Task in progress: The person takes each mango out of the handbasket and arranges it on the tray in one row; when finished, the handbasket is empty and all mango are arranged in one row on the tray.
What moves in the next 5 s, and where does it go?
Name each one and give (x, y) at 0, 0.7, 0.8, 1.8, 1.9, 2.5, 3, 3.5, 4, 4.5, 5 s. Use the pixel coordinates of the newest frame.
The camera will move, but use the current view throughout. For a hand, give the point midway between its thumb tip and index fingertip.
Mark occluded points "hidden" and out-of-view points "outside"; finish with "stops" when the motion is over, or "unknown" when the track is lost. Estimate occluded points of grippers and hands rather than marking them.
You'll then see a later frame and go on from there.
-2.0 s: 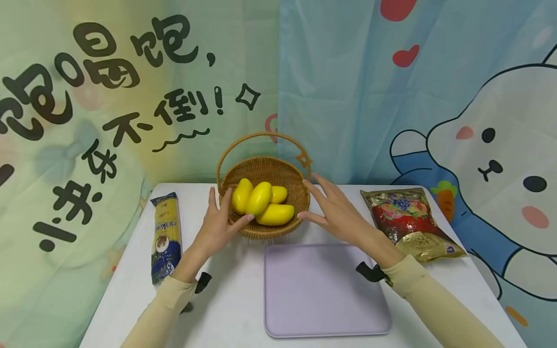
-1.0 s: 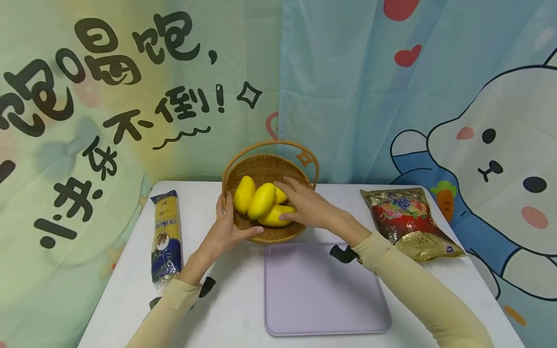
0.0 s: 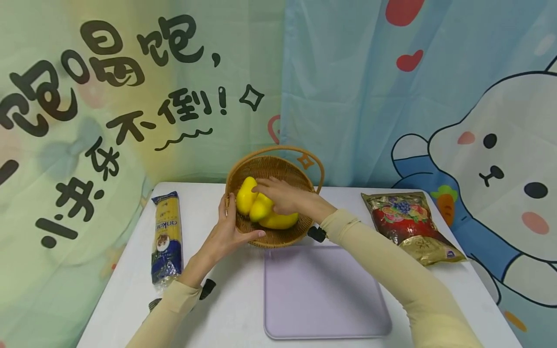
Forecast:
yellow mango: (261, 206) (258, 207) (258, 206) (282, 200) (287, 204) (297, 254) (289, 284) (281, 285) stops
right hand: (271, 198) (272, 204) (272, 205) (293, 195) (297, 200) (307, 246) (296, 273) (290, 274) (288, 276) (292, 279) (304, 255)

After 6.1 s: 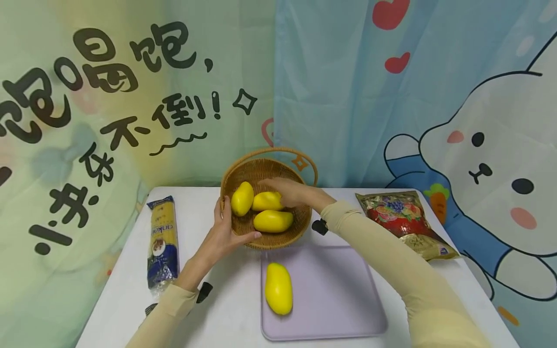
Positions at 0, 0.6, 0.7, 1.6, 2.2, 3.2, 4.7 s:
yellow mango: (268, 201) (267, 202) (267, 202) (266, 207) (269, 204) (289, 208) (303, 289)
right hand: (277, 190) (275, 198) (275, 198) (275, 206) (276, 202) (299, 206) (311, 282)

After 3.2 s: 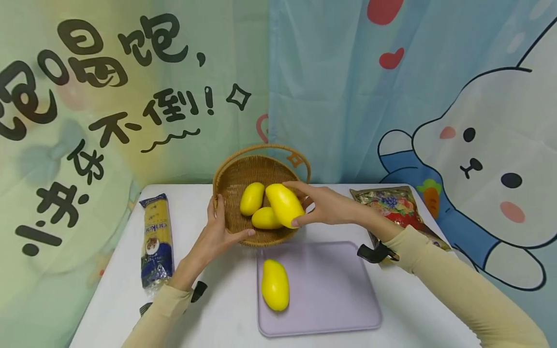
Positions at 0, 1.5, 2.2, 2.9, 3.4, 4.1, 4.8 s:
yellow mango: (285, 205) (299, 284) stops
right hand: (294, 203) (307, 278) (309, 278) (290, 220) (269, 219) (274, 212) (280, 215)

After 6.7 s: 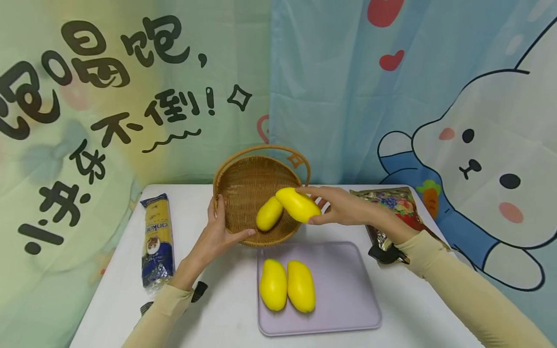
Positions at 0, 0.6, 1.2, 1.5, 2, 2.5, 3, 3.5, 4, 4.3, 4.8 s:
yellow mango: (298, 205) (323, 228) (327, 263) (327, 274) (327, 277) stops
right hand: (308, 205) (331, 229) (334, 260) (333, 271) (331, 277) (333, 273) (319, 223) (282, 193) (275, 196) (273, 207) (269, 211)

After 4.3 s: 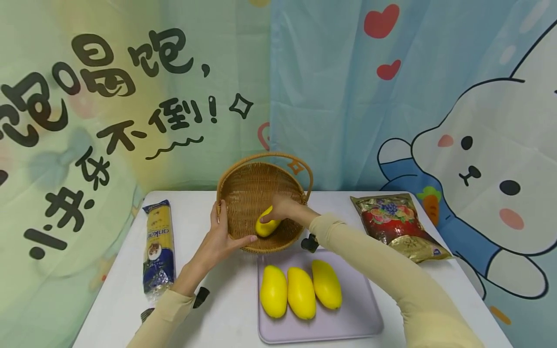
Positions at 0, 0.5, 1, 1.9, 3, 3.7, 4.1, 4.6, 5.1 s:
yellow mango: (268, 221) (264, 220) (263, 220) (276, 200) (350, 244) (354, 278) (352, 279) stops
right hand: (274, 213) (270, 217) (267, 216) (280, 196) (356, 239) (361, 270) (359, 272) stops

